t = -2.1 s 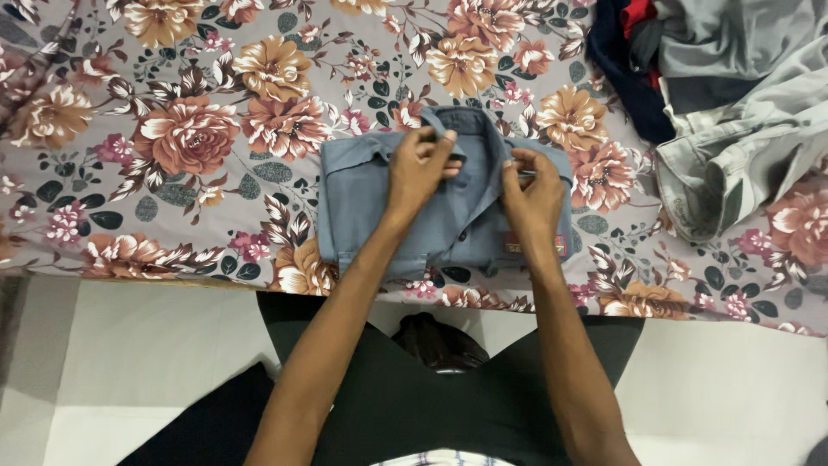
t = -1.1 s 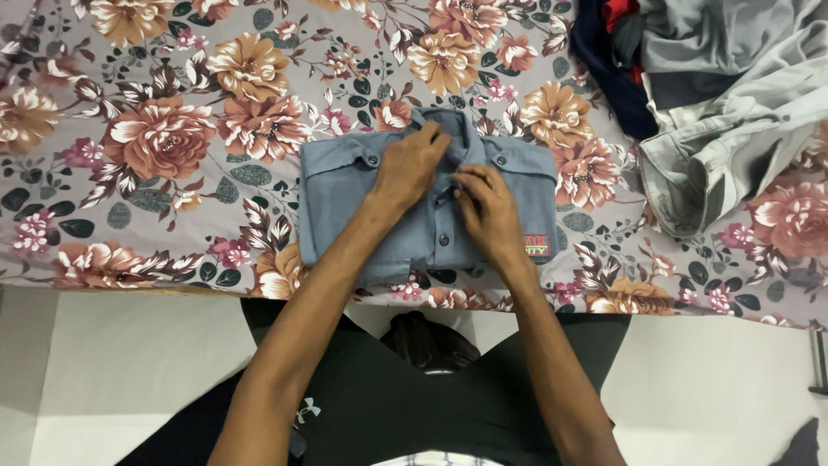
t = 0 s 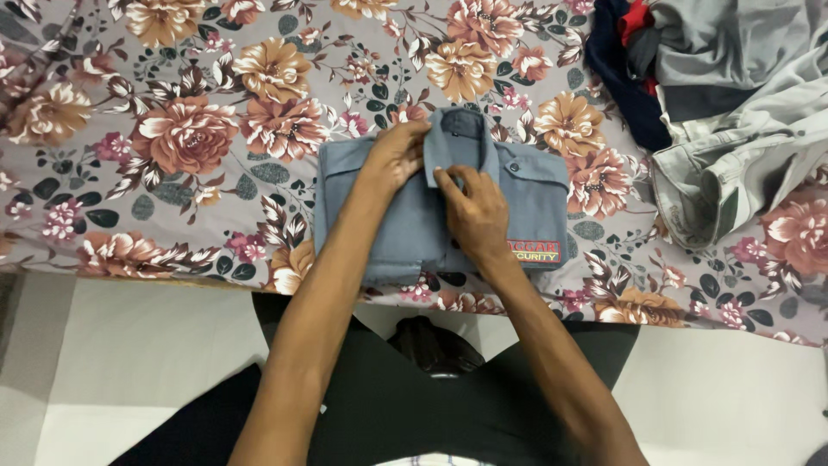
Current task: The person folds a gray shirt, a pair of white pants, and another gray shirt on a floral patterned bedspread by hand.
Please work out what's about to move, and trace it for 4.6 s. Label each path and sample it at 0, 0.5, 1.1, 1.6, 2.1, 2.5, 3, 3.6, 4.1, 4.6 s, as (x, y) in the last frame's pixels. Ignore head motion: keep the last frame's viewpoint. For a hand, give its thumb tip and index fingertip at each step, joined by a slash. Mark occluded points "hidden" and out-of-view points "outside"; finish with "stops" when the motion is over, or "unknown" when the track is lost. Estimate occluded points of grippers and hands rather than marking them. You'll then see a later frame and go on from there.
left hand: (423, 127)/(424, 125) (420, 131)/(431, 134) (435, 173)/(418, 143) (428, 156)/(414, 147) (436, 170)/(421, 157) (442, 185)/(441, 171) (340, 246)/(304, 230) (335, 259)/(319, 252) (358, 247)/(314, 220) (404, 205)/(361, 156)
right hand: (450, 188)/(436, 170) (418, 191)/(428, 172) (460, 138)/(467, 124) (461, 116)/(468, 95) (483, 183)/(491, 168) (447, 200)/(453, 184) (539, 246)/(567, 233) (543, 265)/(554, 247) (549, 240)/(579, 217) (490, 199)/(515, 169)

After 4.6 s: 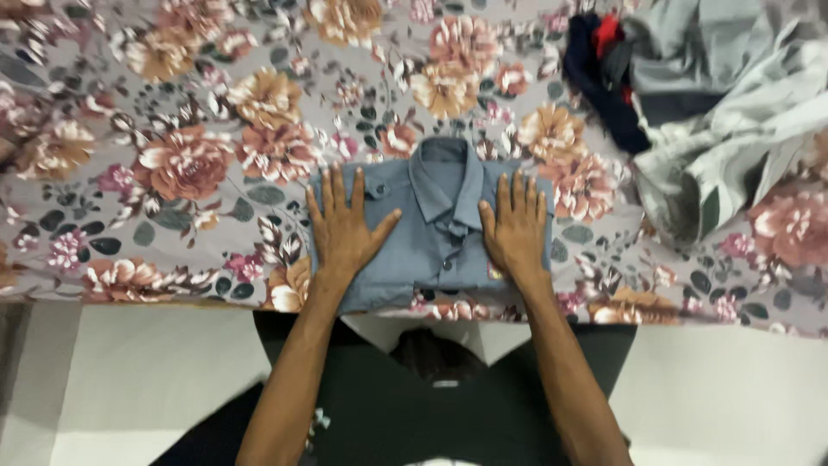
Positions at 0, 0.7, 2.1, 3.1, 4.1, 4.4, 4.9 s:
gray security shirt: (431, 230) (431, 230) (434, 227) (433, 230) (427, 289) (388, 344) (297, 335)
left hand: (398, 215)/(355, 169) (396, 211)/(357, 169) (359, 263)/(303, 239) (348, 256)/(348, 253) (312, 309)/(307, 279) (245, 354)/(260, 328) (155, 389)/(174, 358)
right hand: (482, 206)/(505, 177) (483, 202)/(506, 174) (519, 270)/(561, 248) (534, 255)/(525, 258) (559, 291)/(546, 287) (555, 351)/(559, 316) (488, 272)/(478, 272)

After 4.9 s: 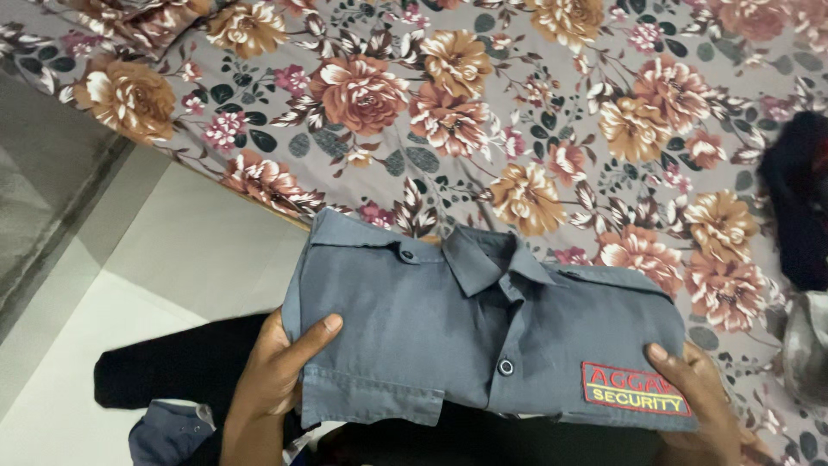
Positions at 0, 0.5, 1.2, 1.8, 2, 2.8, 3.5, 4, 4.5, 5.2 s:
gray security shirt: (489, 334) (392, 106) (334, 77) (334, 71) (342, 80) (371, 89) stops
white pants: (807, 343) (807, 343) (807, 343) (807, 343) (807, 343) (807, 343) (807, 343) (807, 343) outside outside
left hand: (332, 321)/(340, 295) (270, 147)/(258, 122) (327, 171)/(318, 170) (329, 186)/(309, 177) (332, 195)/(309, 183) (504, 252)/(484, 212) (553, 275)/(545, 232) (549, 274)/(543, 233) (552, 273)/(545, 235) (537, 276)/(533, 236)
right hand: (659, 349)/(637, 341) (548, 38)/(536, 41) (443, 139)/(456, 98) (449, 237)/(477, 198) (461, 272)/(487, 234) (482, 337)/(505, 300) (565, 366)/(580, 343) (771, 340)/outside (782, 326)/outside outside

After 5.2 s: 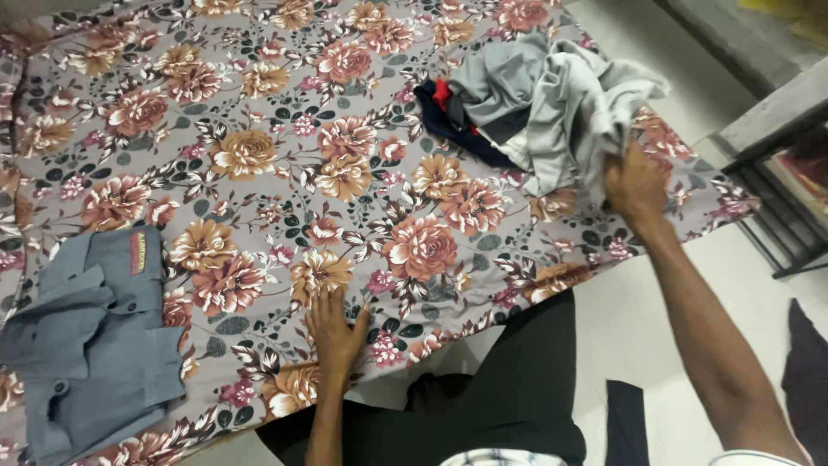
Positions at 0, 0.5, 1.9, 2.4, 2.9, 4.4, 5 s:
white pants: (585, 116) (510, 185) (317, 368) (316, 351) (312, 352) (377, 285) (373, 287)
left hand: (366, 308)/(338, 286) (441, 309)/(419, 243) outside outside outside (182, 369)/(180, 374) (174, 362)/(163, 383)
right hand: (612, 156)/(623, 143) (488, 270)/(494, 257) (449, 302)/(439, 263) (440, 276)/(426, 256) (426, 258)/(404, 226) (539, 237)/(555, 224) (504, 284)/(514, 275)

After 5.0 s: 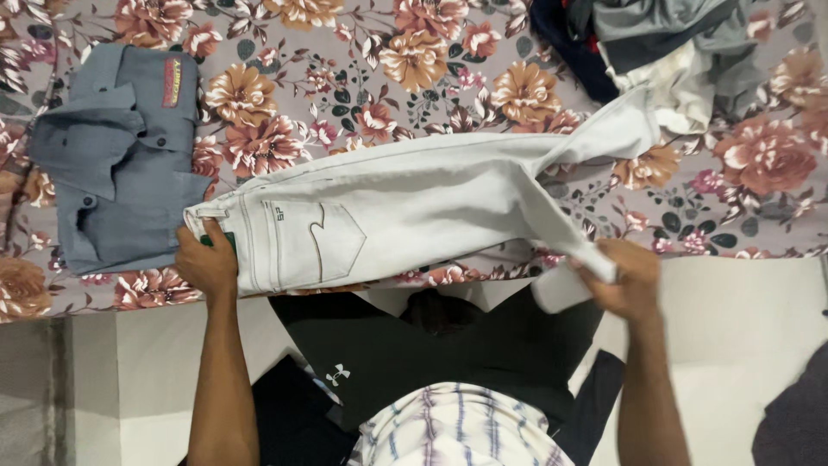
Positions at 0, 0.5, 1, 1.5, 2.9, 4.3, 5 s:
white pants: (420, 207) (403, 183) (397, 188) (400, 186) (388, 219) (375, 237) (393, 227)
left hand: (209, 219)/(197, 235) (208, 218)/(195, 230) (209, 211)/(199, 220) (216, 212)/(208, 223) (161, 232)/(154, 246) (155, 229)/(160, 246) (158, 224)/(160, 236)
right hand: (571, 262)/(586, 256) (316, 260)/(300, 199) (598, 134)/(628, 136) (612, 122)/(619, 116) (687, 206)/(703, 195) (374, 163)/(375, 144) (605, 236)/(613, 219)

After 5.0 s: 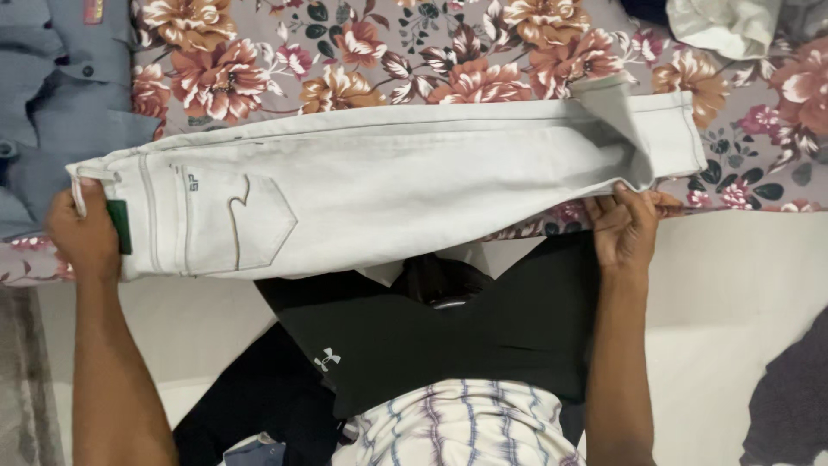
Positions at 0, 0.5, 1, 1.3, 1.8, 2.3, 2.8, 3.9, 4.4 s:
white pants: (375, 188) (374, 188) (388, 190) (386, 191) (372, 206) (369, 201) (369, 196) (364, 187) (380, 182)
left hand: (91, 193)/(98, 207) (82, 226)/(58, 216) (136, 206)/(78, 196) (142, 203)/(77, 190) (107, 212)/(73, 225) (121, 208)/(84, 221) (90, 188)/(76, 198) (84, 204)/(61, 209) (106, 204)/(95, 217)
right hand: (618, 192)/(627, 172) (606, 184)/(658, 146) (697, 130)/(686, 123) (728, 169)/(709, 143) (731, 165)/(723, 143) (716, 167)/(711, 149) (766, 155)/(780, 136) (699, 147)/(708, 143) (703, 139)/(703, 137)

